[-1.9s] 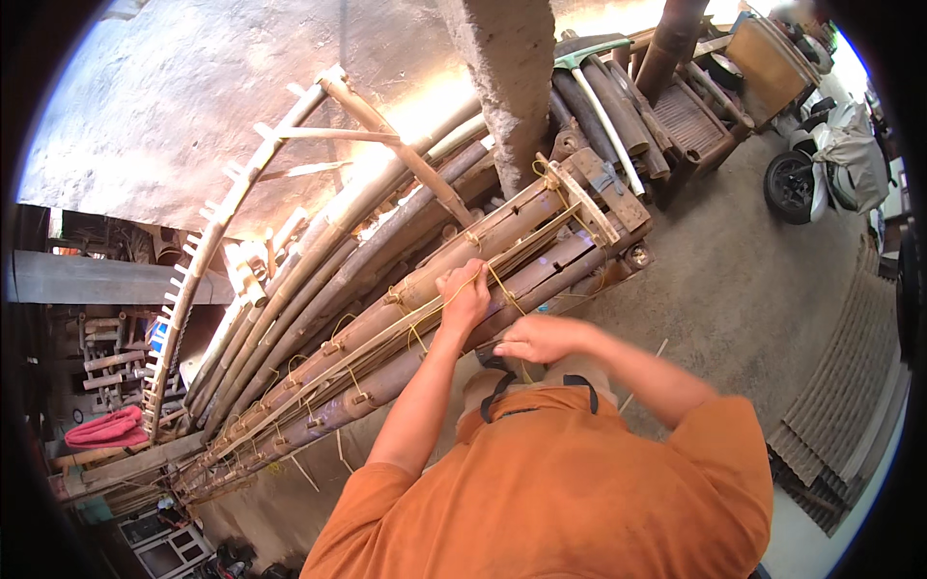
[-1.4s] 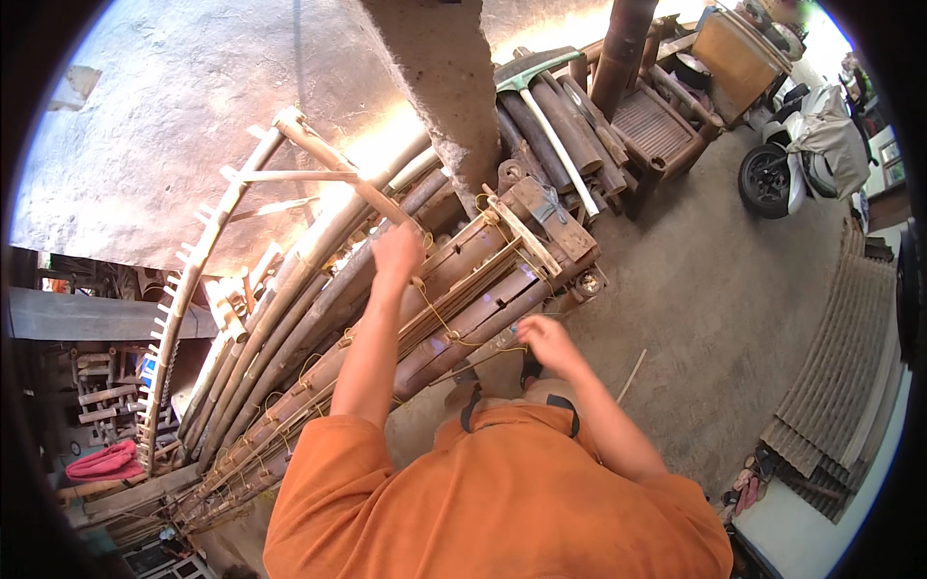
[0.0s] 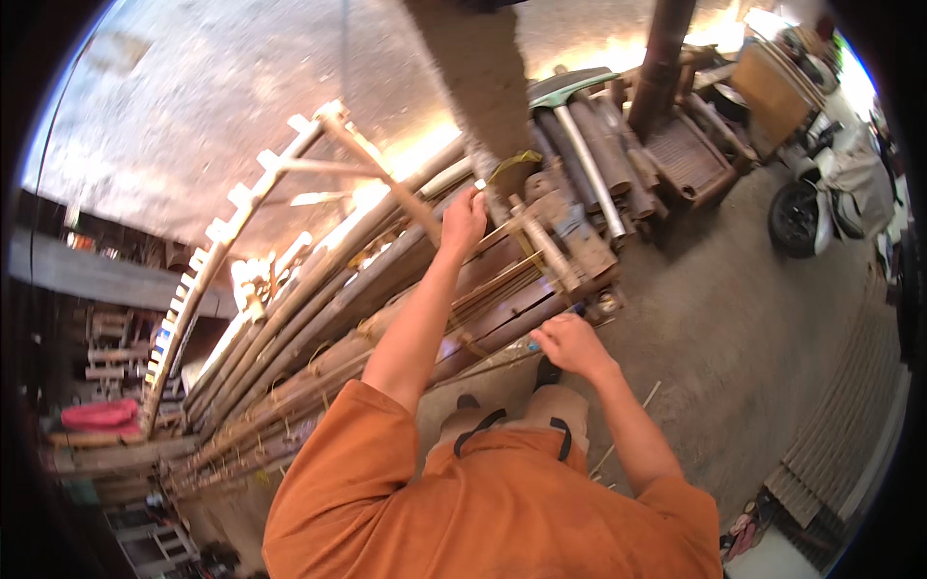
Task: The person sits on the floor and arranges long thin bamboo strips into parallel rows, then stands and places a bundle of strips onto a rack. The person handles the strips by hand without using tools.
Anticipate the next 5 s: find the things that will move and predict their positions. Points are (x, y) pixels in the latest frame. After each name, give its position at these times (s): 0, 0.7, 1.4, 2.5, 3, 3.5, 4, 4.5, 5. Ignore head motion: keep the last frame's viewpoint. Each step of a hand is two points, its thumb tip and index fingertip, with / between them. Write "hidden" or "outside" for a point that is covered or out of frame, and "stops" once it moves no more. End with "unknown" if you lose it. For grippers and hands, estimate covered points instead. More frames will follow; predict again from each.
long thin bamboo strip: hidden (332, 386) (321, 394) (323, 392) (318, 398) (353, 368) (300, 404) (301, 402) (308, 396)
left hand: (472, 196)/(470, 194) (399, 351)/(392, 348) (397, 353)/(393, 348) (386, 355)/(389, 352) (381, 353)/(386, 352) (364, 281)/(362, 280) (344, 384)/(341, 376) (334, 380)/(340, 378) (314, 321)/(319, 318)
right hand: (530, 338)/(545, 344) (420, 357)/(414, 368) (311, 325)/(318, 337) (409, 326)/(426, 319) (352, 365)/(368, 376) (394, 424)/(409, 425) (365, 409)/(357, 408) (279, 374)/(297, 386) (335, 444)/(349, 446)

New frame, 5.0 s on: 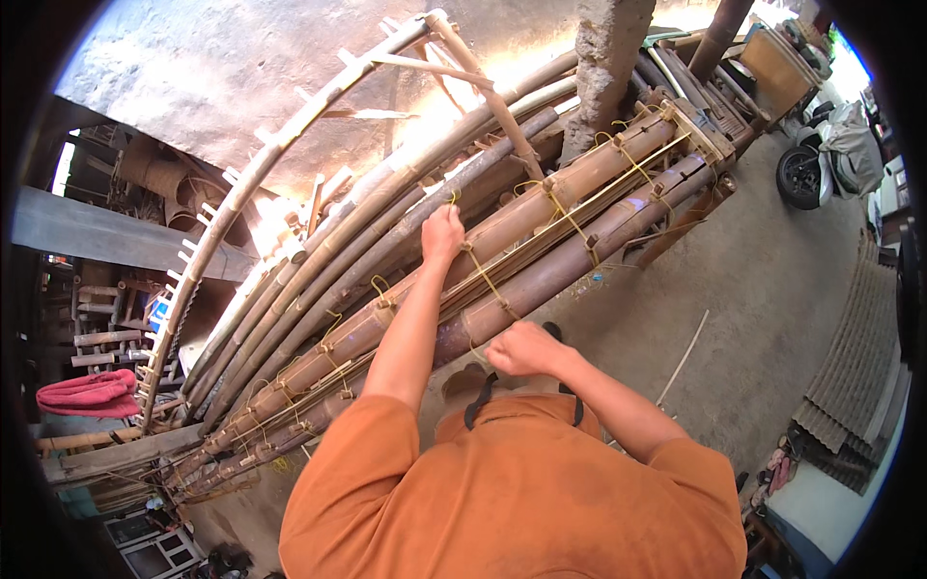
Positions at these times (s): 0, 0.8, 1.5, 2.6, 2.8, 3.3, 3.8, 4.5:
long thin bamboo strip: (456, 291) (404, 332) (406, 325) (407, 327) (429, 320) (429, 320) (424, 318) (410, 326)
left hand: (462, 203)/(461, 203) (432, 315)/(436, 310) (393, 244)/(395, 244) (354, 360)/(360, 355) (342, 331)/(353, 332) (296, 340)/(296, 327) (323, 389)/(320, 382) (308, 384)/(313, 381)
right hand: (497, 351)/(511, 355) (390, 279)/(413, 276) (420, 394)/(440, 396) (327, 399)/(348, 402) (357, 416)/(374, 424) (333, 441)/(333, 441) (316, 399)/(310, 409) (313, 442)/(329, 447)

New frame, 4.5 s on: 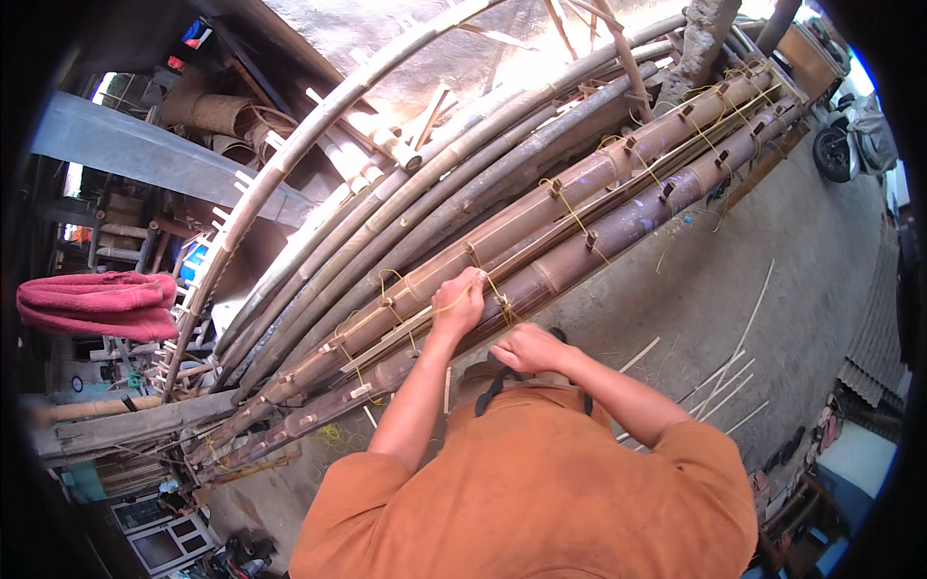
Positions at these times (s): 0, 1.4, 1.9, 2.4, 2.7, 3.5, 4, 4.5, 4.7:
long thin bamboo strip: (629, 365) (629, 365) (629, 365) (629, 365) (629, 365) (629, 365) (629, 365) (564, 410) (555, 412)
long thin bamboo strip: (572, 216) (510, 251) (502, 262) (483, 275) (503, 271) (474, 284) hidden hidden hidden
left hand: (479, 271)/(479, 271) (407, 322)/(411, 322) (371, 257)/(368, 257) (364, 360)/(369, 353) (370, 358)/(379, 355) (355, 365)/(362, 366) (335, 276)/(335, 267) (491, 416)/(491, 404) (473, 396)/(464, 389)
right hand: (490, 352)/(508, 359) (395, 382)/(416, 384) (406, 403)/(416, 399) (309, 379)/(313, 388) (311, 322)/(331, 330) (405, 418)/(420, 434) (440, 404)/(431, 417) (565, 409)/(564, 409) (571, 406)/(571, 409)

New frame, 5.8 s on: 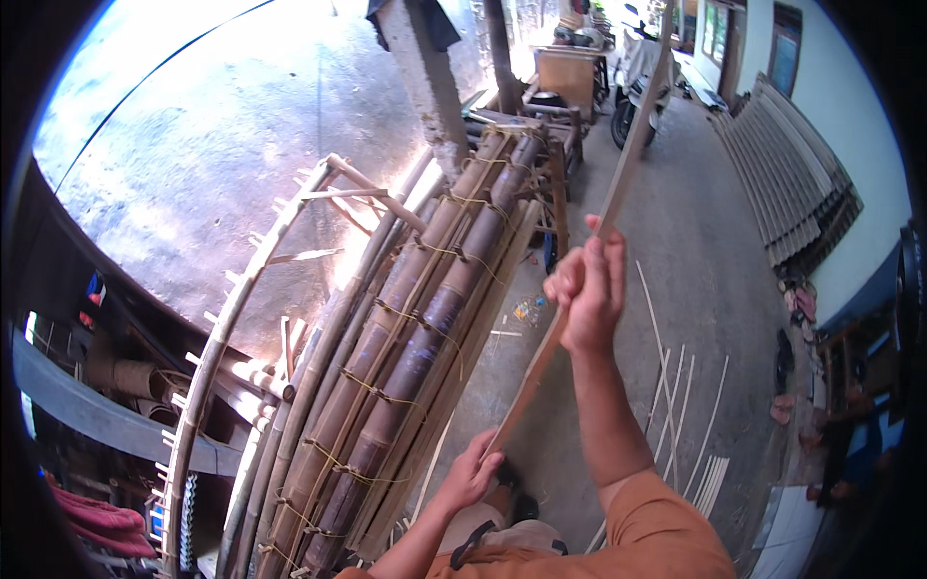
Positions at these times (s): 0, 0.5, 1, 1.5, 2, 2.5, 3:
long thin bamboo strip: (558, 333) (375, 312) (458, 202) (484, 160) (477, 156) (475, 146) (469, 154)
left hand: (500, 456)/(495, 436) (341, 424)/(339, 432) (455, 208)/(448, 208) (475, 193)/(468, 197) (480, 194)/(478, 200) (483, 190)/(479, 195) (484, 181)/(479, 183)
right hand: (589, 243)/(581, 224) (432, 295)/(432, 301) (554, 259)/(550, 268) (525, 155)/(521, 162) (509, 151)/(513, 165) (499, 139)/(500, 149) (539, 189)/(534, 198)

